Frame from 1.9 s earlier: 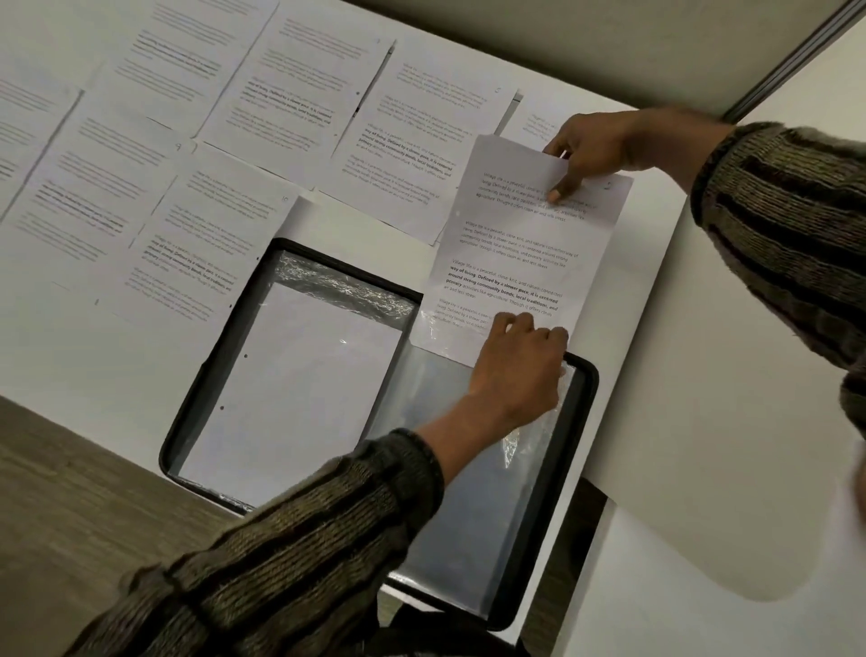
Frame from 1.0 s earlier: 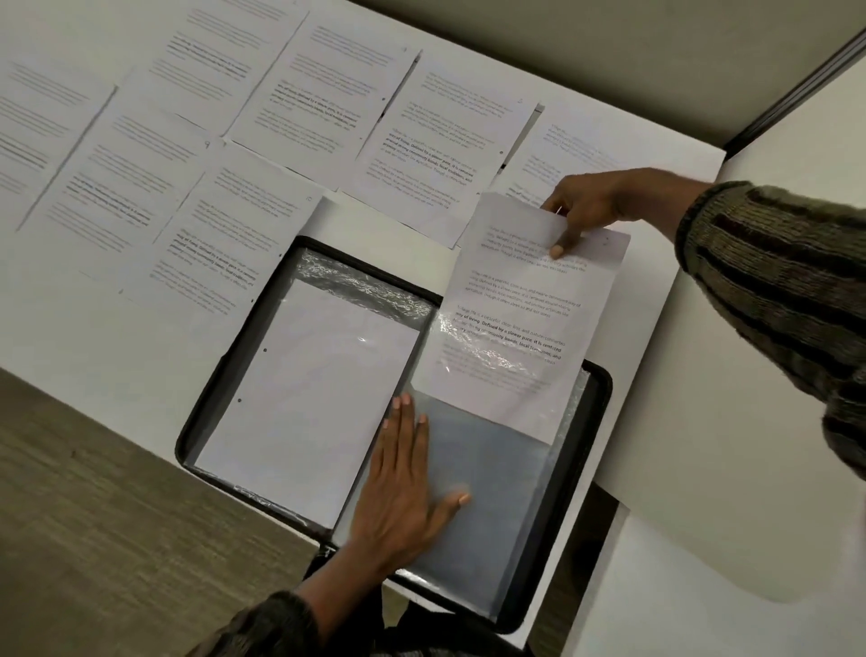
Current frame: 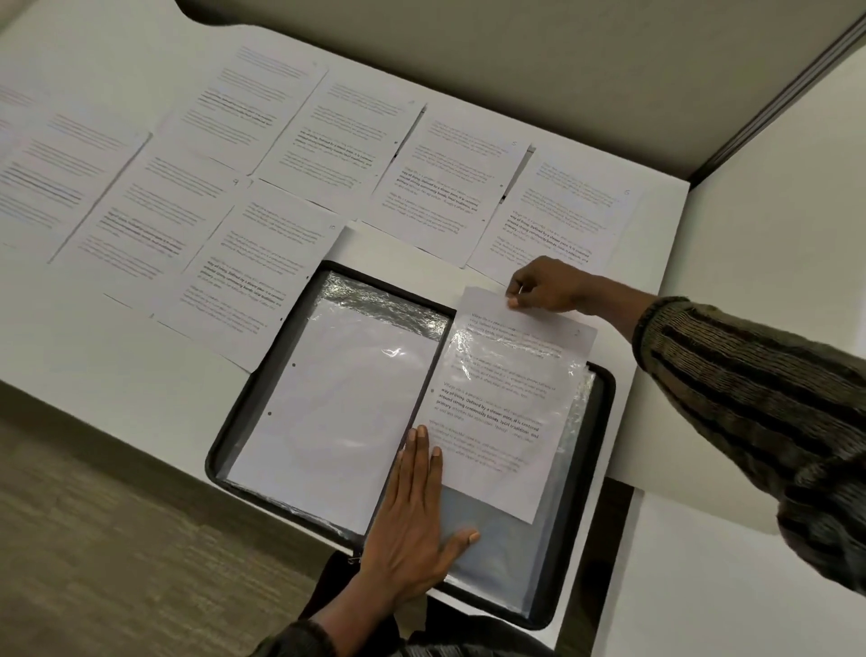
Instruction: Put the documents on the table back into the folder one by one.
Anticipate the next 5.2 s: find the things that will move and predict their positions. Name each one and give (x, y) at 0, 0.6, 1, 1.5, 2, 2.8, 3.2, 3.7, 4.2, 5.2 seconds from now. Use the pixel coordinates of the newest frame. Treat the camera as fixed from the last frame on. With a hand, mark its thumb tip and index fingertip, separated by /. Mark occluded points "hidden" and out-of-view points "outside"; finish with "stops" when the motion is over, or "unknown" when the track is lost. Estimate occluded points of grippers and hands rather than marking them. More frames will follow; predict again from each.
printed paper sheet: (503, 402) (496, 435) (490, 444) (490, 466) (488, 481) (482, 477) (462, 474) (333, 427) (334, 418) (307, 457)
clear plastic folder sleeve: (484, 467) (484, 467) (484, 467) (484, 467) (484, 467) (486, 464) (468, 467) (342, 413) (339, 406) (304, 447)
left hand: (479, 525)/(430, 446) (469, 535)/(424, 451) (467, 543)/(422, 452) (464, 550)/(423, 456) (458, 544)/(423, 458) (450, 524)/(431, 454) (447, 478)/(423, 470) (321, 400)/(301, 408) (281, 403)/(257, 407) (217, 277)/(191, 278)
right hand: (509, 305)/(511, 305) (498, 337)/(502, 335) (485, 356)/(490, 334) (477, 368)/(481, 351) (479, 374)/(481, 361) (521, 424)/(580, 389) (485, 478)/(494, 451) (356, 440)/(352, 412) (353, 481)/(367, 419) (250, 290)/(295, 240)

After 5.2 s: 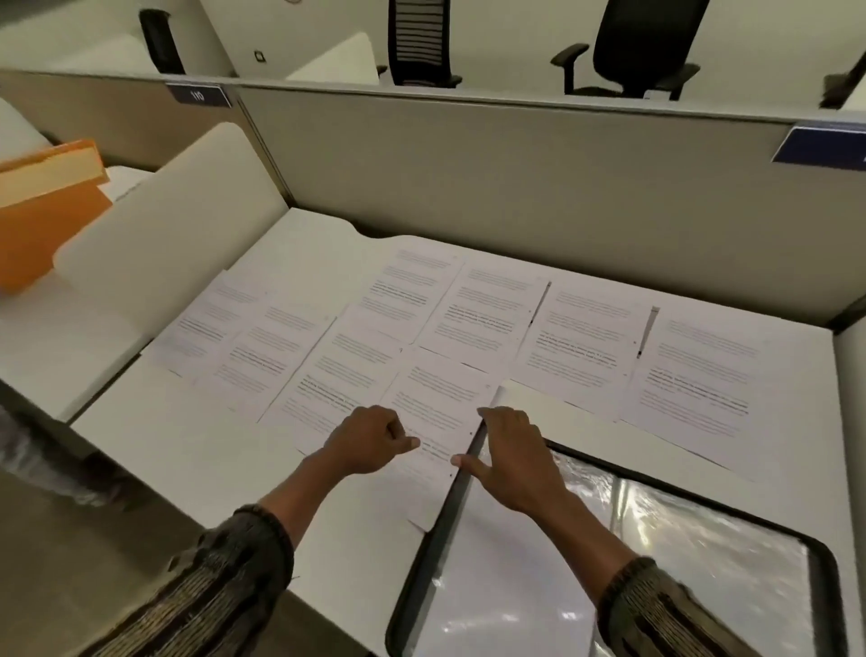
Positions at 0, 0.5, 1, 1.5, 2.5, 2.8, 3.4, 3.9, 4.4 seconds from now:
printed paper sheet: (406, 289) (406, 289) (404, 288) (385, 274) (510, 415) (592, 531) (615, 567) (629, 543) (711, 484)
left hand: (419, 441)/(396, 442) (352, 311)/(335, 316) (380, 278)/(358, 276) (375, 264)/(367, 268) (422, 448)/(429, 431) (477, 567)/(495, 542) (550, 540)/(558, 521) (571, 507)/(581, 491) (601, 510)/(594, 516)
right hand: (452, 453)/(480, 406) (382, 334)/(411, 307) (382, 333)/(411, 301) (394, 298)/(422, 288) (513, 463)/(533, 446) (613, 605)/(630, 577) (687, 620)/(712, 592) (720, 515)/(725, 491) (763, 438)/(786, 434)

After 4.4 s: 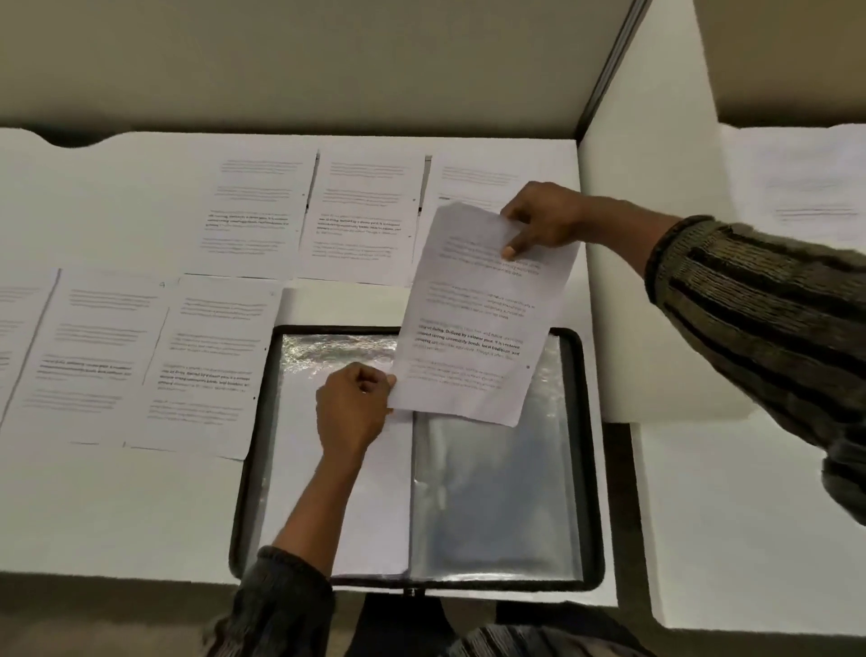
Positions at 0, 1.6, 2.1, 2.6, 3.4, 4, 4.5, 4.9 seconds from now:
printed paper sheet: (480, 316) hidden hidden hidden (470, 267) (472, 274) (483, 276) (483, 274)

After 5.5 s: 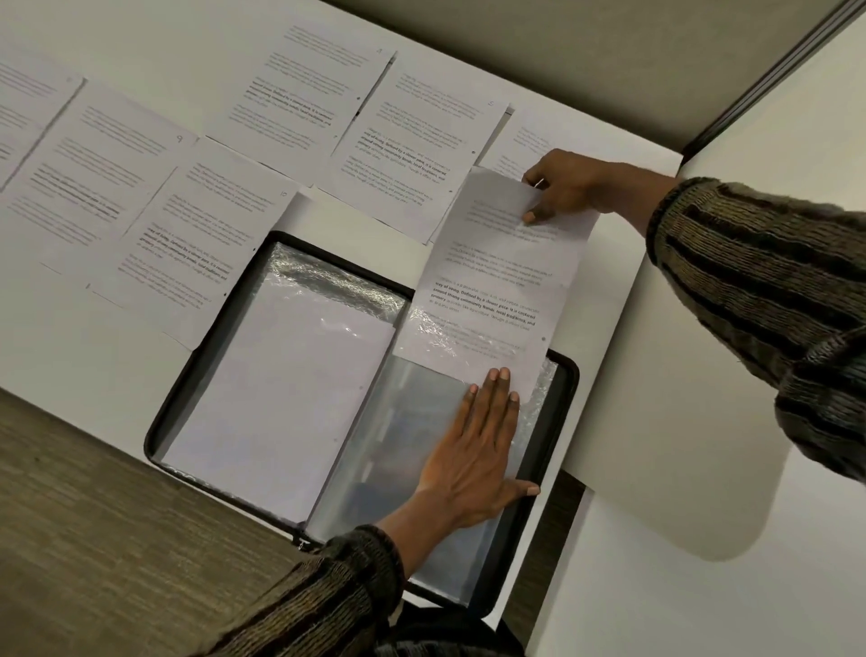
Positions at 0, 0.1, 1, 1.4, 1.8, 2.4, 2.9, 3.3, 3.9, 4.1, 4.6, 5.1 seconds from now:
printed paper sheet: (494, 282) (494, 284) (497, 287) (498, 298) (489, 328) (475, 366) (469, 382) (469, 390) (468, 409) (467, 409) (462, 433) (456, 455)
left hand: (541, 480)/(511, 390) (540, 483)/(510, 392) (540, 498)/(522, 402) (493, 456)/(441, 379) (438, 452)/(380, 382) (424, 491)/(370, 414) (412, 514)/(355, 437) (413, 524)/(355, 446) (415, 533)/(355, 450) (413, 536)/(354, 453) (405, 550)/(353, 459) (394, 561)/(352, 460)
right hand: (526, 221)/(525, 207) (528, 228)/(526, 213) (524, 229)/(523, 214) (529, 236)/(520, 223) (514, 267)/(503, 255) (461, 279)/(469, 271) (449, 290)/(457, 289) (454, 303)/(460, 300) (439, 318)/(454, 308) (434, 340)/(450, 310) (424, 354)/(440, 307) (433, 366)/(449, 321)

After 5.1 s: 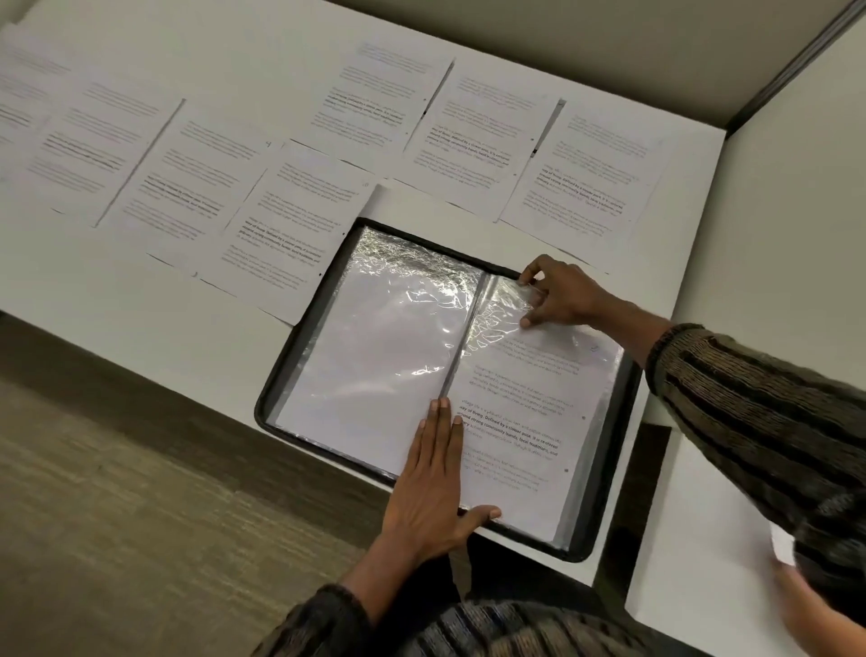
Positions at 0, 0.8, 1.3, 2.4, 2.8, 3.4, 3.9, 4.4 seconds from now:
printed paper sheet: (525, 427) (518, 424) (516, 419) (385, 366) (386, 370) (395, 354) stops
clear plastic folder sleeve: (525, 413) (525, 413) (522, 409) (388, 357) (388, 359) (398, 342) stops
left hand: (502, 502)/(453, 414) (496, 501)/(458, 413) (474, 461)/(463, 416) (331, 368)/(318, 366) (321, 367)/(294, 366) (296, 308)/(270, 315) (270, 145)/(248, 156) (322, 65)/(294, 92)
right hand: (517, 329)/(527, 287) (551, 331)/(577, 316) (564, 362)/(609, 342) (402, 411)/(396, 377) (361, 397)/(380, 350) (353, 319)/(371, 298) (338, 173)/(369, 140) (336, 150)/(373, 121)

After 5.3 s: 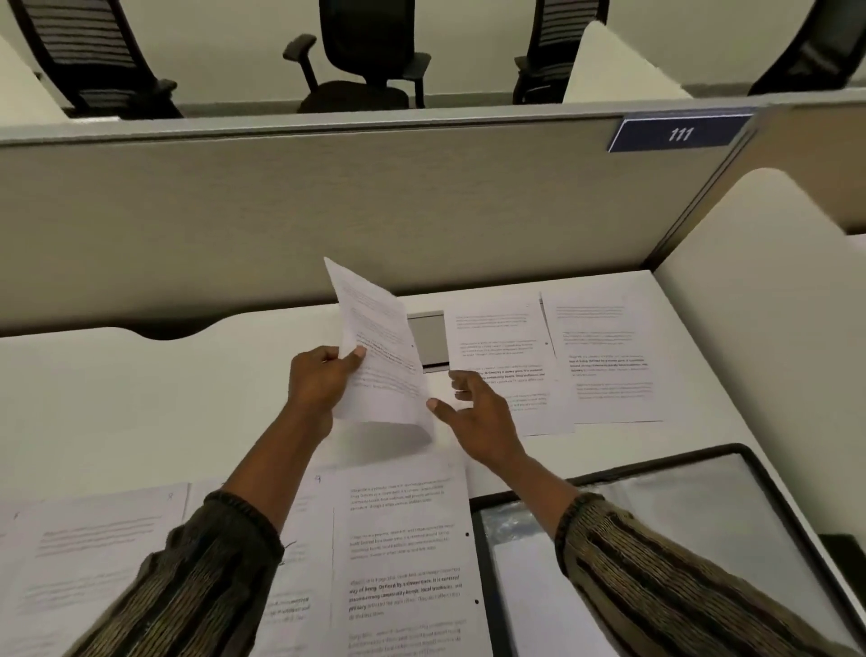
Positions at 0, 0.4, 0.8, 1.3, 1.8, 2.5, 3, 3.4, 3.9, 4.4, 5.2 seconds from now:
printed paper sheet: (382, 352) (463, 433) (621, 573) (705, 636) (688, 597) (670, 477) (666, 386) (662, 368) (673, 345) (675, 356) (627, 391)
clear plastic folder sleeve: (704, 528) (704, 528) (704, 528) (704, 528) (704, 528) (704, 528) (704, 528) (704, 528) (725, 611) (735, 605) (742, 605)
left hand: (367, 350)/(359, 361) (450, 417)/(446, 417) (626, 637)/(605, 613) outside (668, 609)/(660, 615) (661, 580)/(659, 598) (758, 517)/(715, 511) (770, 486)/(694, 483) (760, 520)/(763, 523) (776, 522)/(772, 537) (797, 526)/(776, 538)
right hand: (432, 400)/(452, 376) (547, 427)/(507, 458) (675, 601)/(654, 560) outside/(796, 647) (801, 538)/(793, 505) (703, 427)/(685, 404) (710, 348)/(689, 328) (711, 335)/(691, 315) (731, 313)/(721, 293) (729, 320)/(714, 309) (663, 348)/(640, 339)

